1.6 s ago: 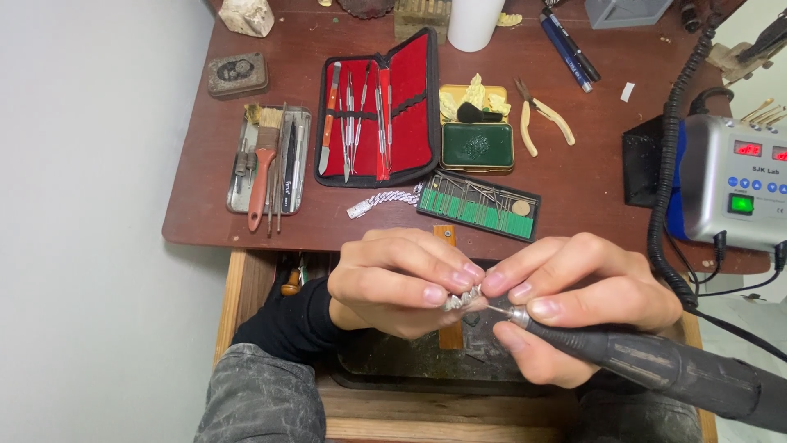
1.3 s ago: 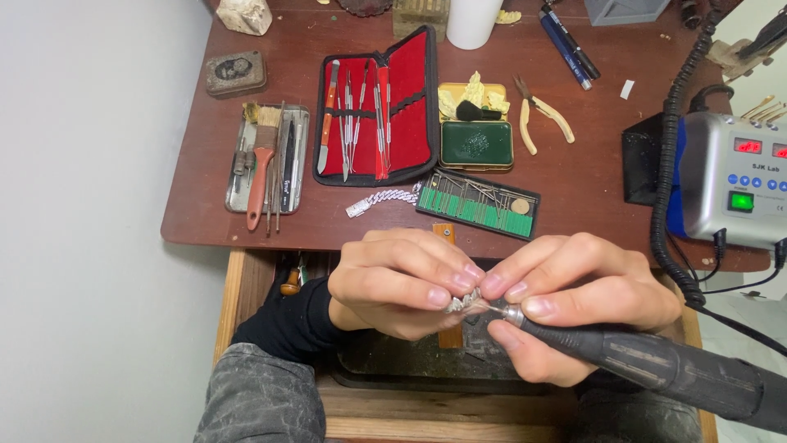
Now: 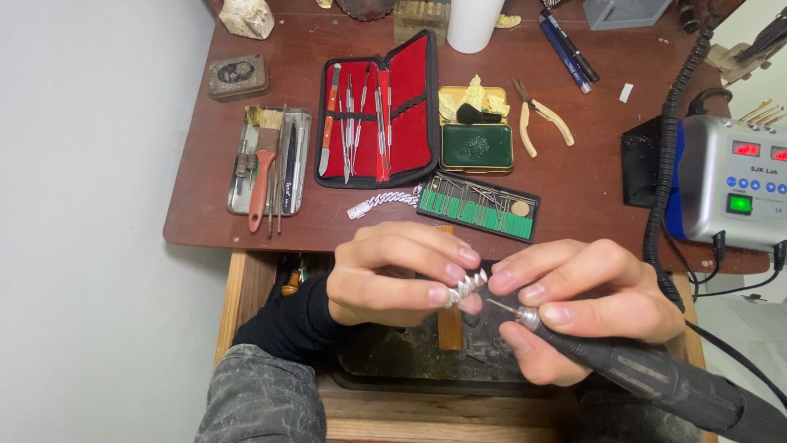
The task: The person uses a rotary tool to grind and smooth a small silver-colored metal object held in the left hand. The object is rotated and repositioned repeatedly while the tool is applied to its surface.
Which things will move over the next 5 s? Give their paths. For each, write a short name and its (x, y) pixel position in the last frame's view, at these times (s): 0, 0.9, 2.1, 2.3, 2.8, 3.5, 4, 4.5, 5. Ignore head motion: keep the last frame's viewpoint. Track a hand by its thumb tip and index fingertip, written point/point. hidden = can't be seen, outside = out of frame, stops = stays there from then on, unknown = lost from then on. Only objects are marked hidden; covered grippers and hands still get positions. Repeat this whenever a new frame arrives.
left hand: (461, 305)/(438, 292) (471, 292)/(439, 285) (480, 308)/(449, 284) (481, 301)/(452, 280) (482, 300)/(453, 286) (480, 300)/(451, 289) (483, 305)/(451, 291) stops
right hand: (507, 326)/(554, 308) (512, 330)/(561, 308) (496, 329)/(545, 307) (492, 322)/(544, 299) (493, 320)/(544, 297) (489, 320)/(537, 297) stops

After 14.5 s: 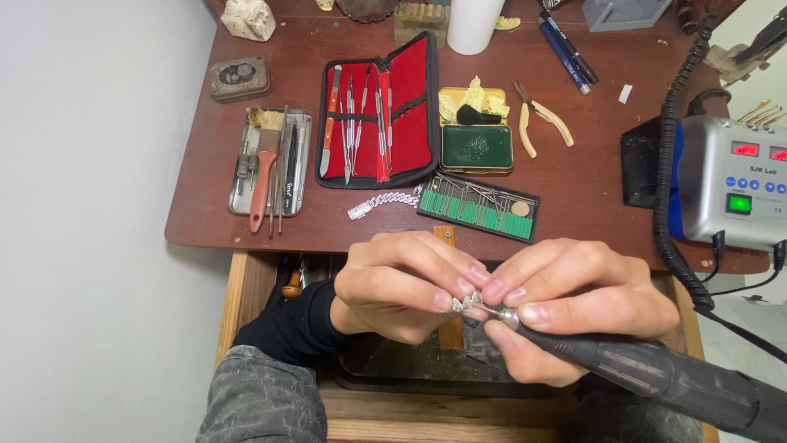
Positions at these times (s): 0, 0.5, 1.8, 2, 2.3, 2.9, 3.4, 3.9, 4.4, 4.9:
right hand: (487, 326)/(536, 307) (490, 326)/(535, 311) (499, 339)/(545, 318) (491, 332)/(536, 314) (490, 332)/(530, 313) (485, 335)/(529, 313) (486, 329)/(528, 311) stops

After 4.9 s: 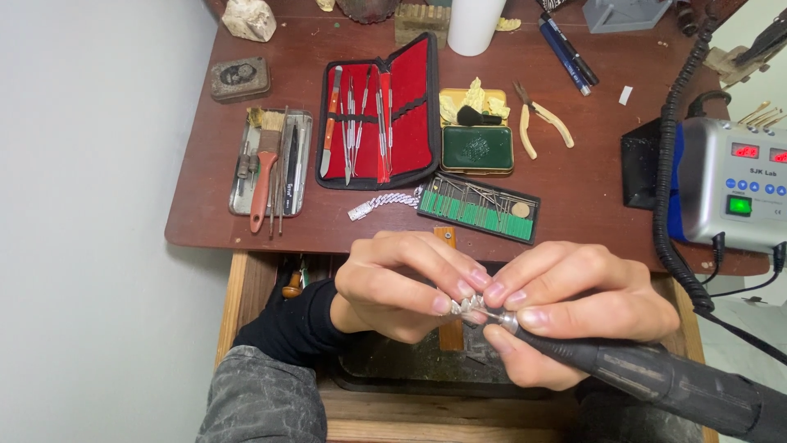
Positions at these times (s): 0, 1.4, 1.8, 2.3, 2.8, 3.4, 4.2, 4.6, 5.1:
black rotary tool handpiece: (637, 373) (642, 354) stops
left hand: (477, 311)/(447, 301) (478, 312)/(447, 299) (479, 313)/(446, 300) (480, 314)/(447, 301) (480, 312)/(446, 299) (481, 313)/(451, 303) (482, 313)/(450, 303) (476, 319)/(451, 313) (471, 314)/(452, 316)
right hand: (489, 330)/(532, 312) (500, 334)/(536, 308) stops

